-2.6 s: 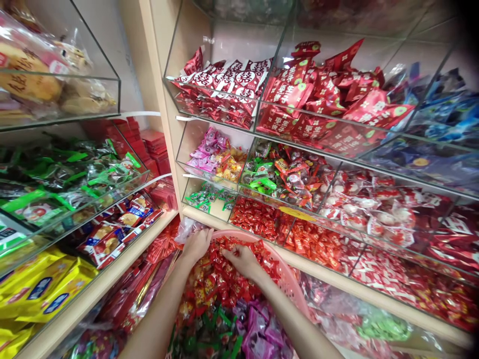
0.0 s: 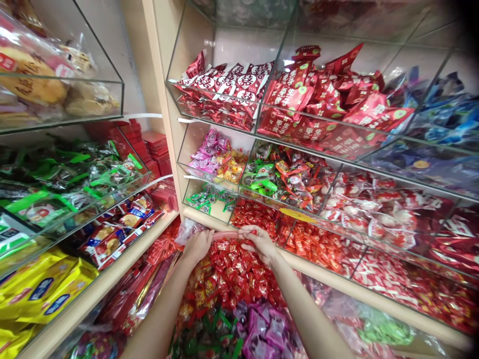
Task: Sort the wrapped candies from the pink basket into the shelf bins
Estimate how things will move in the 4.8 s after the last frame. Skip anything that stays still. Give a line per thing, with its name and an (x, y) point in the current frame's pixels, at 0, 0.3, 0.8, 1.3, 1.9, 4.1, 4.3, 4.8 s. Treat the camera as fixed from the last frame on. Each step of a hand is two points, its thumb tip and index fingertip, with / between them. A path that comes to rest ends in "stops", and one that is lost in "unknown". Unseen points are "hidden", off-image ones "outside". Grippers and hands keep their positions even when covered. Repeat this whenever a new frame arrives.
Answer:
right hand: (244, 233)/(245, 229) (245, 230)/(245, 228) (258, 246)/(257, 231) (240, 239)/(241, 223) (249, 227)/(266, 220) (264, 218)/(263, 216) (264, 240)/(258, 235) (262, 276)/(258, 275)

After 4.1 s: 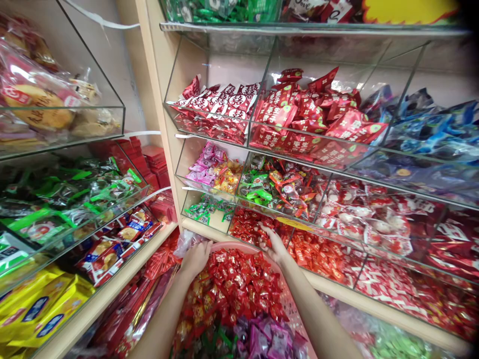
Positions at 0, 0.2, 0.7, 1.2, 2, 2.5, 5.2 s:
pink plastic basket: (239, 311) (241, 315) (241, 320) (241, 321) (241, 322) (241, 323) hidden
small bunch of red wrapped candies: hidden hidden hidden hidden (284, 295) (313, 284) hidden
right hand: (262, 227)/(261, 225) (262, 250)/(256, 245) (262, 289)/(257, 288) (272, 278)/(268, 283) (281, 281)/(279, 278) (311, 271)/(310, 266) (277, 298)/(277, 297)

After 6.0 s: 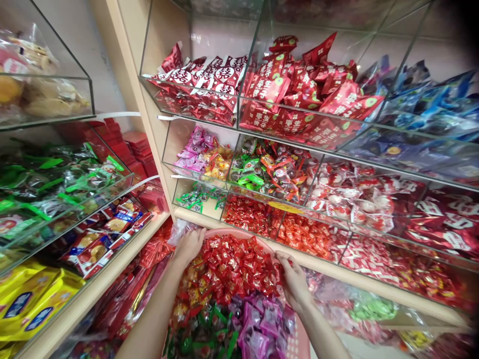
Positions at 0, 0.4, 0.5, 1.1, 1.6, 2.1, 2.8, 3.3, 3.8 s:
right hand: (279, 254)/(279, 253) (272, 247)/(270, 246) (273, 247)/(270, 246) (267, 260)/(261, 254) (251, 270)/(246, 271) (240, 272)/(241, 274) (243, 264)/(243, 256) (261, 259)/(256, 245) (245, 260)/(249, 244)

